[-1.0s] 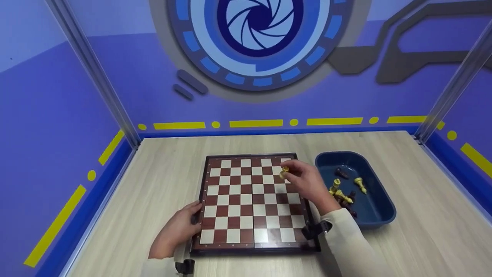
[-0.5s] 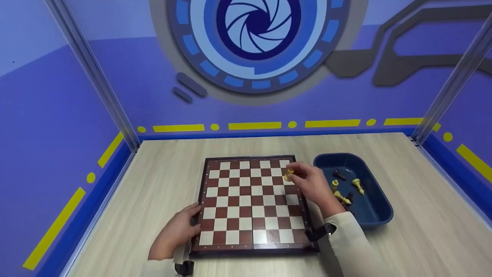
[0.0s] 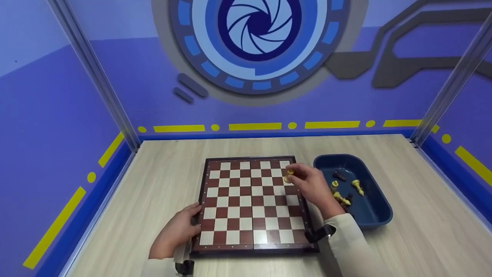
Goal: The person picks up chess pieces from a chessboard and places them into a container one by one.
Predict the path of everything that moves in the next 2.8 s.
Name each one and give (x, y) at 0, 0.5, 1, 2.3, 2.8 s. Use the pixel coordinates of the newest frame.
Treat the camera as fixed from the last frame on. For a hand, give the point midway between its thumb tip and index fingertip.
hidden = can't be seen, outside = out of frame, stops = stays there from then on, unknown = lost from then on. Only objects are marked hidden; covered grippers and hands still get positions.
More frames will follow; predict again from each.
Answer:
cream-colored chess piece: (288, 175) (292, 175) (302, 175) (345, 191) (344, 200)
right hand: (289, 174) (293, 174) (302, 174) (342, 192) (346, 202)

